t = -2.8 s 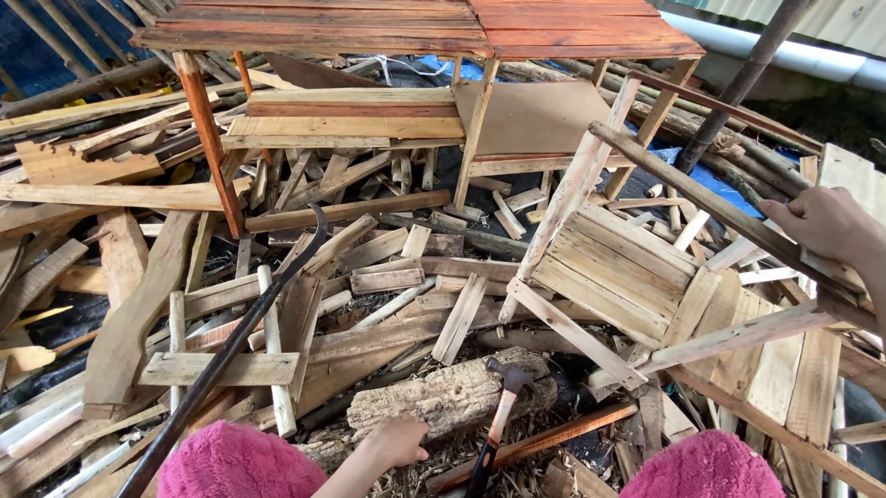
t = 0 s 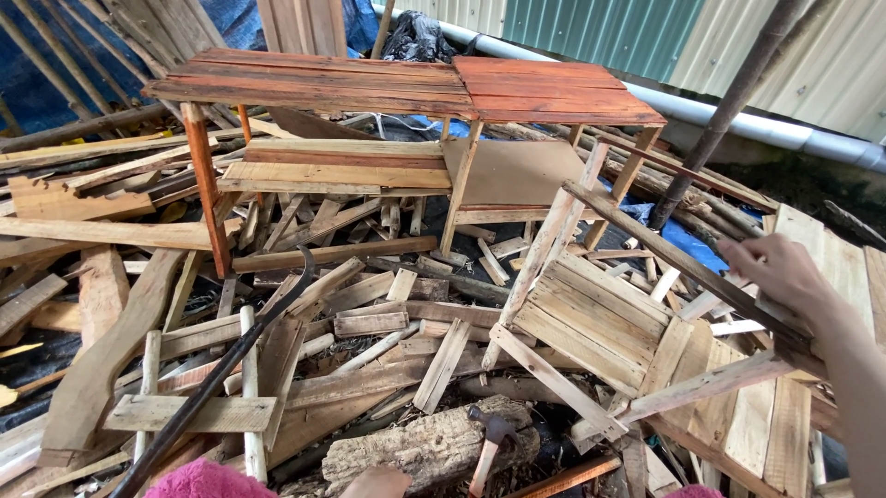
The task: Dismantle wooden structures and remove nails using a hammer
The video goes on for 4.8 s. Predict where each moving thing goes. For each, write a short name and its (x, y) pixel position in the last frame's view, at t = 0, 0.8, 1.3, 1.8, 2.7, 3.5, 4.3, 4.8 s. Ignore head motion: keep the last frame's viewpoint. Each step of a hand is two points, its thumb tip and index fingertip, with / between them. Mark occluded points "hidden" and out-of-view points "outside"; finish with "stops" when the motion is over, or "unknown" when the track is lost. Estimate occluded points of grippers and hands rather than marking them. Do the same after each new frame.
short flat wooden plank: (191, 414) (191, 414) (191, 414) (191, 414) (199, 385) (348, 353) (386, 364) (385, 359)
right hand: (717, 246)/(737, 278) (525, 399)/(525, 384) (505, 442)/(514, 413) (491, 454)/(515, 428) (489, 440)/(490, 409) (422, 454)/(419, 411) (476, 417)/(463, 398) (474, 412)/(464, 405)

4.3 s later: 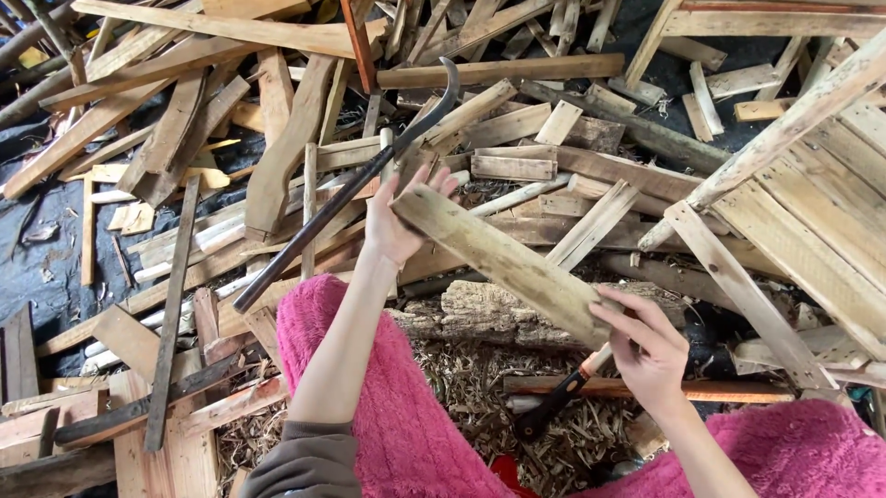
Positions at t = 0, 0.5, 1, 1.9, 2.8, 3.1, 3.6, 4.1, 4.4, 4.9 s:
short flat wooden plank: (501, 263) (498, 263) (528, 238) (525, 256) (513, 251) (515, 254) (504, 254) (501, 246) (506, 255) (505, 261)
claw hammer with black grip: (580, 376) (580, 376) (580, 376) (580, 376) (633, 378) (656, 384) (639, 357) (634, 332) (624, 354) (611, 361)
left hand: (399, 176)/(427, 161) (415, 175)/(437, 153) (401, 162)/(427, 169) (475, 235)/(485, 237) (457, 249)/(456, 256) (461, 258)/(463, 260) (456, 262)/(458, 252) (462, 256)/(458, 258) (457, 260)/(455, 255) (455, 263)/(453, 261)
right hand: (611, 323)/(600, 300) (611, 319)/(600, 310) (642, 298)/(639, 299) (653, 328)/(639, 358) (629, 357)/(625, 351) (641, 369)/(648, 357) (638, 356)/(651, 316) (634, 334)/(661, 292) (624, 338)/(637, 306) (612, 345)/(624, 309)

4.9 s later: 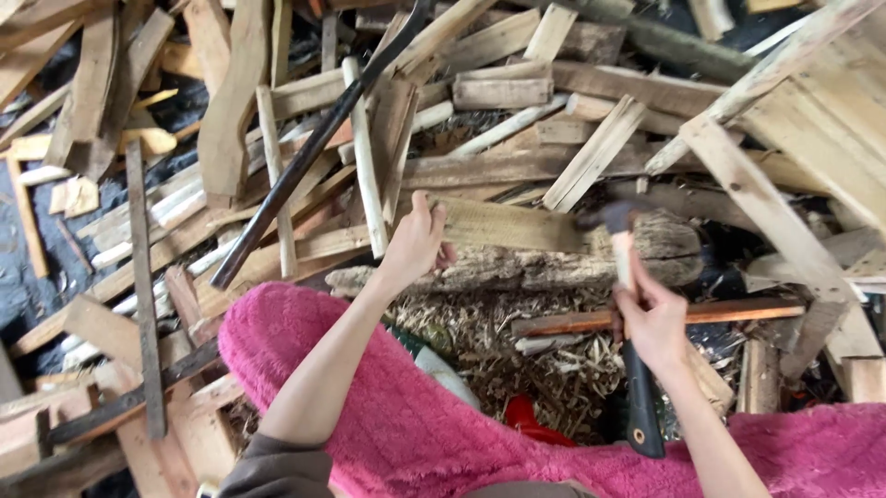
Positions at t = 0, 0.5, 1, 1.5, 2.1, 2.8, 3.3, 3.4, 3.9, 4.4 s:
short flat wooden plank: (507, 225) (503, 226) (515, 211) (552, 213) (556, 181) (550, 195) (532, 204) (532, 206) (517, 195) (508, 199)
claw hammer with black grip: (631, 318) (630, 317) (638, 315) (648, 323) (647, 339) (646, 334) (649, 334) (662, 337) (657, 336) (647, 337)
left hand: (441, 211)/(438, 207) (432, 212)/(429, 209) (449, 189)/(455, 175) (529, 226)/(521, 150) (564, 187)/(538, 122) (541, 203)/(519, 141) (508, 194)/(494, 153) (505, 197)/(486, 159) (476, 182)/(447, 156) (456, 186)/(433, 176)
right hand: (622, 285)/(636, 244) (623, 280)/(637, 249) (629, 289)/(635, 264) (631, 290)/(646, 249) (628, 315)/(636, 288) (625, 295)/(625, 301) (638, 298)/(655, 267) (654, 296)/(677, 263) (640, 297)/(653, 263) (634, 300)/(649, 266)

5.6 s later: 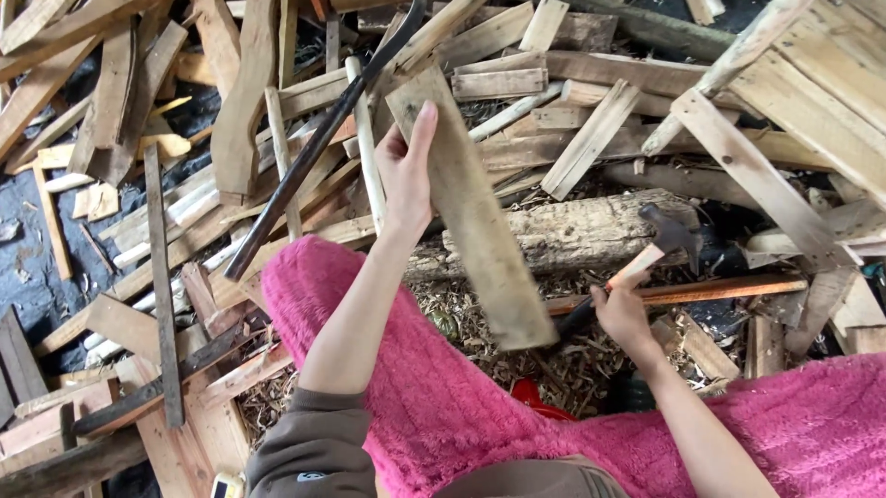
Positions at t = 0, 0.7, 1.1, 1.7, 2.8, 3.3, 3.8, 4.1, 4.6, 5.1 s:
short flat wooden plank: (471, 208) (493, 208) (493, 182) (506, 191) (499, 192) (495, 183) (496, 193) (491, 193) (499, 187) (511, 227)
claw hammer with black grip: (609, 288) (600, 296) (600, 296) (602, 297) (628, 290) (617, 288) (616, 292) (611, 292) (619, 292) (604, 280)
left hand: (440, 108)/(442, 124) (461, 127)/(464, 141) (449, 161)/(444, 164) (456, 176)/(448, 182) (449, 171)/(438, 176) (443, 169)/(432, 172) (446, 174)/(437, 177) (442, 178)/(432, 180) (445, 172)/(438, 176) (494, 158)/(487, 156)
right hand: (587, 287)/(615, 278) (545, 314)/(529, 312) (644, 262)/(649, 258) (599, 288)/(610, 294) (639, 263)/(631, 271) (610, 275)/(613, 291) (605, 273)/(610, 291) (598, 283)/(603, 300) (600, 269)/(606, 286) (596, 270)/(605, 279)

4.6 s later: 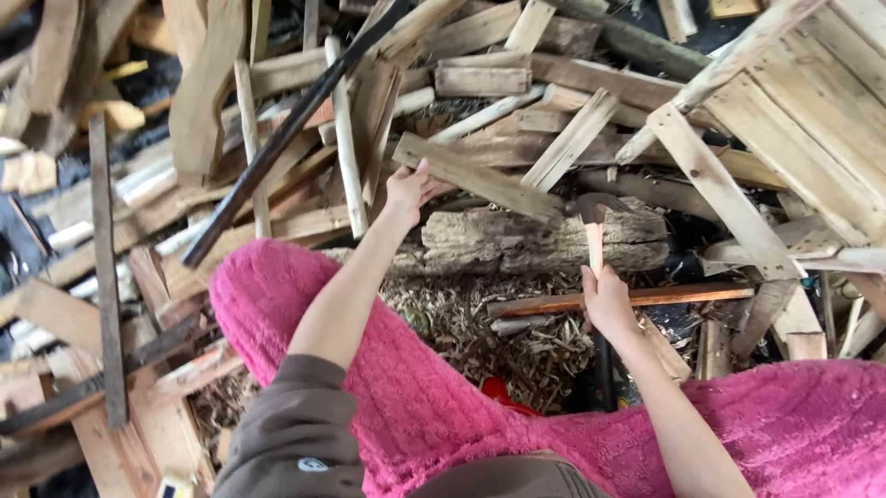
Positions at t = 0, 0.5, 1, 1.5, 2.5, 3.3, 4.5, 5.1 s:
short flat wooden plank: (479, 178) (493, 224) (523, 270) (592, 234) (492, 205) (506, 220) (545, 203) (530, 196)
claw hammer with black grip: (598, 293) (582, 280) (577, 299) (577, 299) (580, 283) (621, 307) (622, 315) (628, 291)
left hand: (423, 160)/(415, 163) (478, 150)/(470, 147) (541, 223)/(539, 226) (520, 254)/(514, 254) (447, 187)/(435, 187) (462, 200)/(446, 202) (571, 232)/(521, 112) (522, 192)/(509, 150)
right hand: (577, 268)/(582, 284) (573, 267)/(581, 276) (513, 315)/(511, 294) (579, 259)/(574, 263) (568, 270)/(571, 268) (595, 281)/(609, 248) (607, 281)/(626, 261) (614, 269)/(620, 250)

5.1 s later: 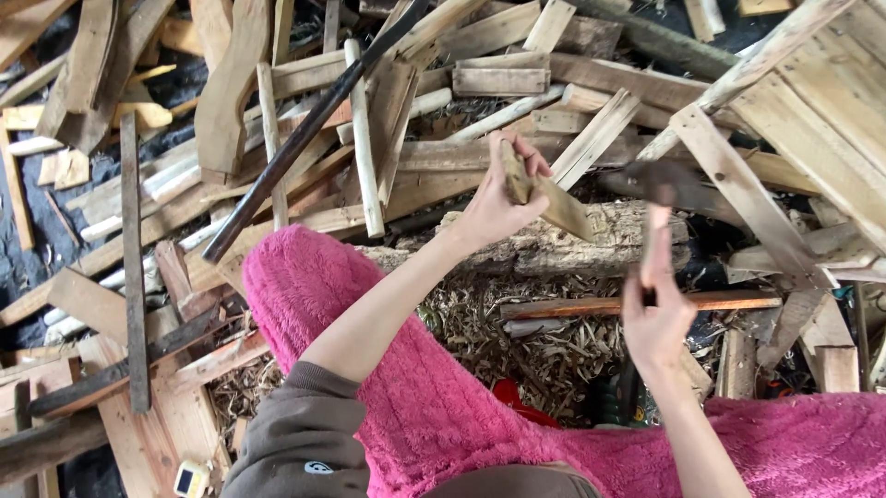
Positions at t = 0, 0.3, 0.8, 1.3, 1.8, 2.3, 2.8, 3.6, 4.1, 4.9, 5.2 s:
short flat wooden plank: (548, 196) (536, 190) (539, 186) (510, 190) (503, 198) (501, 204) (497, 205) (496, 191) (504, 152) (511, 174) (524, 150)
claw hammer with black grip: (647, 288) (617, 301) (627, 296) (646, 290) (647, 287) (633, 285) (646, 299) (610, 308) (605, 304) (591, 309) (591, 309)
left hand: (540, 193)/(528, 151) (531, 188)/(518, 149) (525, 180)/(516, 140) (468, 164)/(447, 162) (460, 171)/(442, 171) (459, 171)/(447, 170) (454, 179)/(435, 176) (458, 163)/(436, 161) (426, 75)/(407, 75) (420, 107)/(406, 94) (457, 142)/(451, 119)
right hand: (633, 270)/(639, 251) (609, 276)/(624, 236) (615, 276)/(634, 237) (634, 273)/(629, 270) (638, 264)/(632, 273) (627, 260)/(623, 271) (643, 265)/(634, 275) (595, 279)/(593, 299) (603, 269)/(591, 288) (642, 279)/(631, 236) (662, 243)/(619, 232)

